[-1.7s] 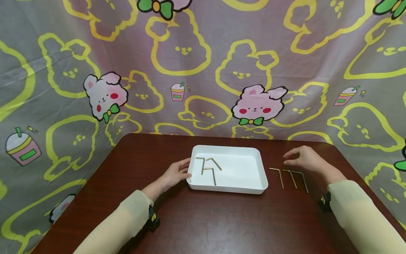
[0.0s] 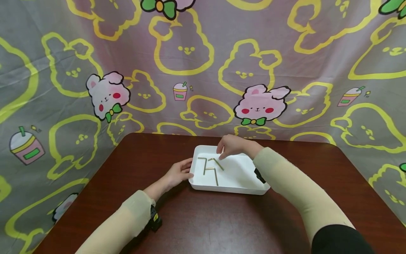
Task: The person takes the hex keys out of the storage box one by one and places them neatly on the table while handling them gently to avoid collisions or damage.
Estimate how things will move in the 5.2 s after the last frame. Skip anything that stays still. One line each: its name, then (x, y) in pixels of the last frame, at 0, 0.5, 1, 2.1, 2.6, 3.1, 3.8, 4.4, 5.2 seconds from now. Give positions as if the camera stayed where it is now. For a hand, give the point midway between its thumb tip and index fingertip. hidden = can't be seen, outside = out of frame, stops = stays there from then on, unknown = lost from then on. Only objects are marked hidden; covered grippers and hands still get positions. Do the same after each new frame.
brass-colored hex key: (217, 162) (217, 162) (218, 164) (223, 164) (223, 164) (223, 166) (222, 169) (224, 169) (229, 160)
right hand: (219, 157) (211, 158) (213, 161) (216, 164) (217, 164) (217, 163) (215, 165) (217, 164) (224, 155)

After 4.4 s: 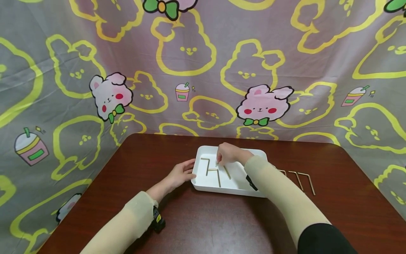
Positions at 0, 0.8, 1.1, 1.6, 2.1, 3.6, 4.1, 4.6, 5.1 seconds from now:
brass-colored hex key: (226, 170) (231, 161) (241, 154) (259, 154) (281, 159) (297, 205) stops
right hand: (219, 164) (227, 156) (236, 150) (256, 148) (278, 151) (291, 197) (289, 196) (281, 174) (254, 153)

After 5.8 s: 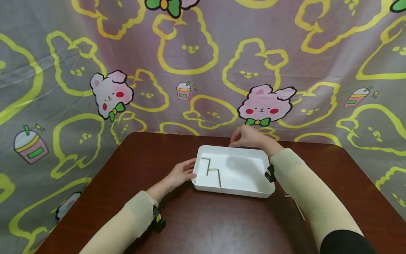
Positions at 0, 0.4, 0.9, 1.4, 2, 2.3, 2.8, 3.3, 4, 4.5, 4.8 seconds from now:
brass-colored hex key: (219, 175) (219, 175) (219, 175) (219, 175) (220, 176) (221, 177) (222, 178) (223, 178) (225, 173) (228, 170) (231, 168)
right hand: (231, 147) (220, 156) (216, 165) (216, 168) (215, 172) (215, 173) (215, 172) (217, 171) (218, 166) (220, 163) (224, 162)

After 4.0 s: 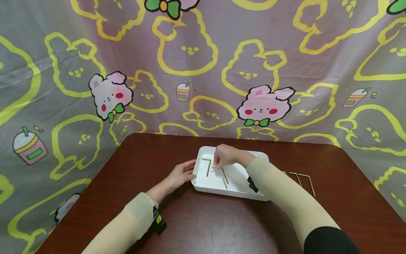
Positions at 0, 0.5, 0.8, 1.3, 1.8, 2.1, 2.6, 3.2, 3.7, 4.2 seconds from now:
brass-colored hex key: (225, 174) (228, 170) (231, 168) (243, 161) (259, 160) (272, 163) (291, 170) (306, 183) (316, 201) (314, 207)
right hand: (218, 167) (220, 164) (223, 162) (235, 155) (253, 154) (264, 155) (284, 161) (298, 174) (307, 190) (305, 198)

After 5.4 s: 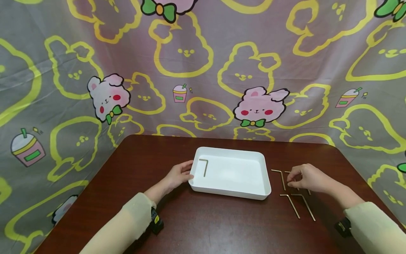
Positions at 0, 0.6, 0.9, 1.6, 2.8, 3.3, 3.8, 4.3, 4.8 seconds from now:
right hand: (288, 186) (264, 163) (246, 154) (222, 143) (204, 161) (203, 163) (204, 163) (206, 165) (207, 165)

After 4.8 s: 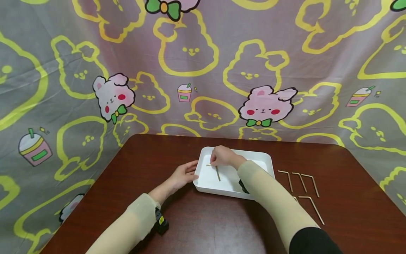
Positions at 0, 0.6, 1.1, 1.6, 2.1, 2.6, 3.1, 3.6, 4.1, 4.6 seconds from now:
brass-colored hex key: (217, 170) (219, 170) (222, 165) (232, 159) (251, 154) (271, 152) (295, 162) (312, 173) (323, 187) (332, 206)
right hand: (212, 165) (213, 165) (216, 159) (227, 153) (246, 148) (267, 146) (290, 155) (308, 166) (319, 179) (326, 198)

